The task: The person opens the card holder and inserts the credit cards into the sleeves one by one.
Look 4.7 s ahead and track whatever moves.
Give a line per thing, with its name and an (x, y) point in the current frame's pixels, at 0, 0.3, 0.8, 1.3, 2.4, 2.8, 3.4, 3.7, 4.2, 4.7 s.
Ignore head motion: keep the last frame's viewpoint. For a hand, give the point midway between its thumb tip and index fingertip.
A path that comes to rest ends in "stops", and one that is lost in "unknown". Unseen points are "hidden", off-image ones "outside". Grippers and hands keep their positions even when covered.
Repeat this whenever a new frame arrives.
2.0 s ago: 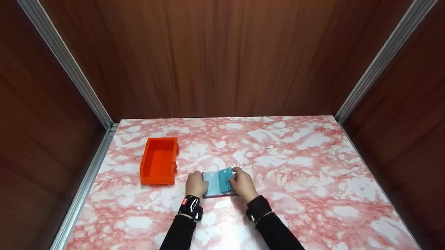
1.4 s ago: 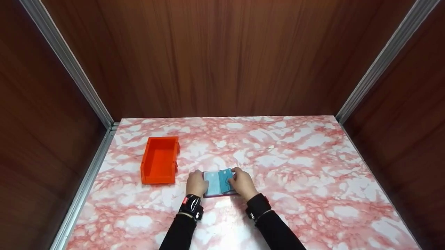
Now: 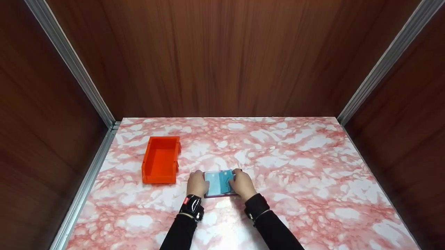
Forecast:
teal credit card: (227, 182) (225, 182) (221, 182) (217, 182) stops
right hand: (235, 174) (234, 175) (229, 174) (227, 176) (226, 176) (230, 171) (239, 165) (244, 166) (249, 171) (252, 174)

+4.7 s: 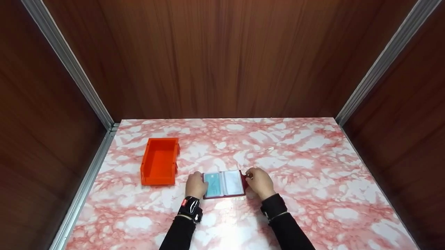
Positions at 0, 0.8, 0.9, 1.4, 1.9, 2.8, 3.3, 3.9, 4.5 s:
red card holder: (224, 184) (224, 184) (224, 184) (224, 184) (225, 184) (230, 183) (234, 182) stops
left hand: (208, 179) (208, 179) (209, 179) (208, 179) (207, 177) (219, 170) (230, 169) (235, 175) (236, 179)

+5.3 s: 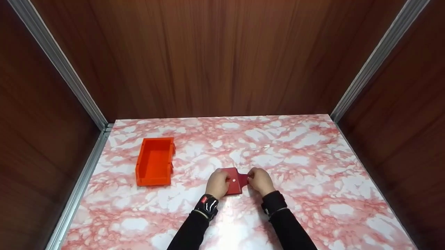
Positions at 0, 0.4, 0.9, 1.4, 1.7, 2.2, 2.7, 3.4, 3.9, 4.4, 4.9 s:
right hand: (252, 175) (250, 175) (246, 174) (241, 176) (241, 176) stops

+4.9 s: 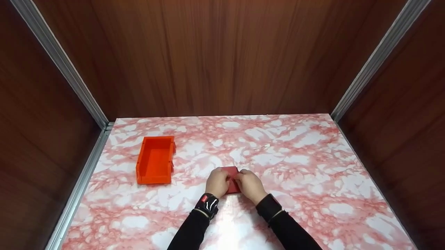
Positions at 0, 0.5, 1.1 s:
left hand: (232, 177) (231, 175) (214, 167)
right hand: (239, 177) (241, 175) (254, 166)

